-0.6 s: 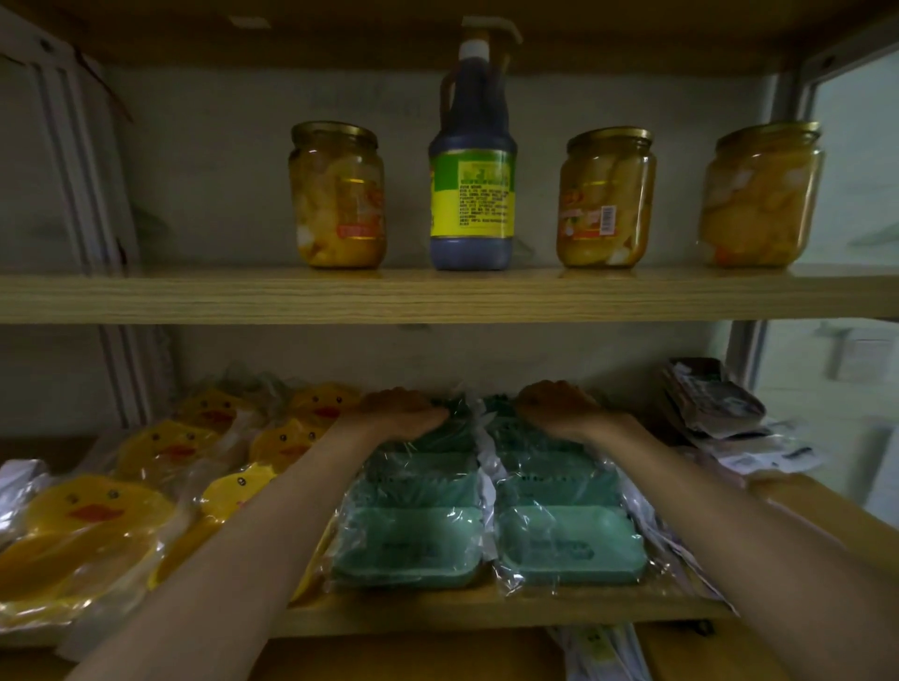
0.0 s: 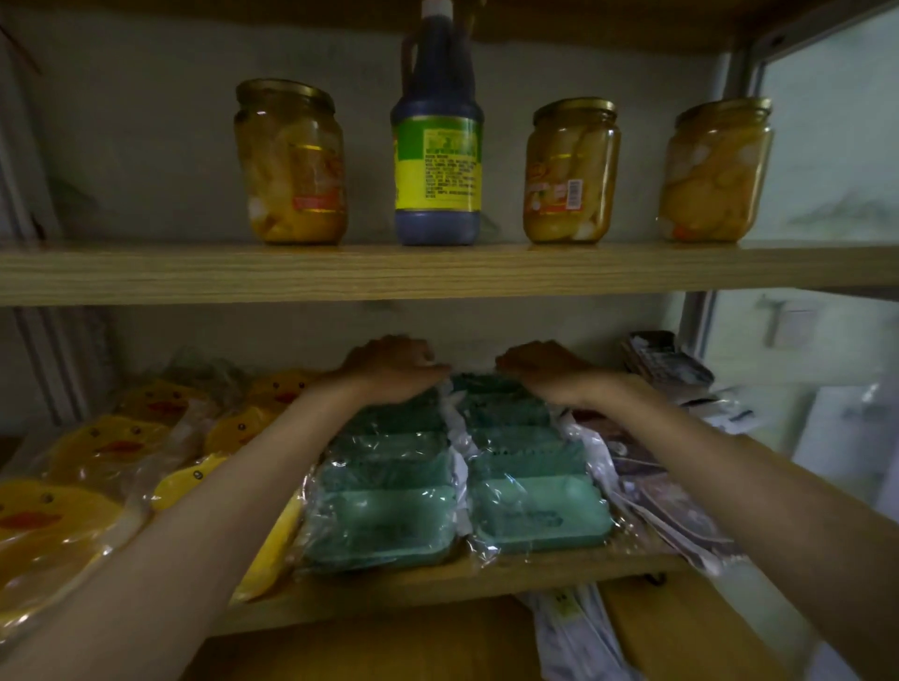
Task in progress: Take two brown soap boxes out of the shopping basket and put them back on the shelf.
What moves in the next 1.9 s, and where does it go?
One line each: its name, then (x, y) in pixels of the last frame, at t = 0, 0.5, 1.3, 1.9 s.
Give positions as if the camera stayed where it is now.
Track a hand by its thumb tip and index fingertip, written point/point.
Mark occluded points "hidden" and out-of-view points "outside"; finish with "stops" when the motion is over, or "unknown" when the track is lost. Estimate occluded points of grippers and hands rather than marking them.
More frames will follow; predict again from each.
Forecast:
pinkish-brown wrapped soap box: (680, 508) (731, 509) (647, 490) (654, 489)
left hand: (458, 364)/(439, 364) (787, 526)/(727, 473) (699, 531)/(682, 482) (682, 526)/(680, 461)
right hand: (501, 356)/(495, 362) (665, 387)/(657, 391) (700, 466)/(671, 449) (655, 380)/(650, 364)

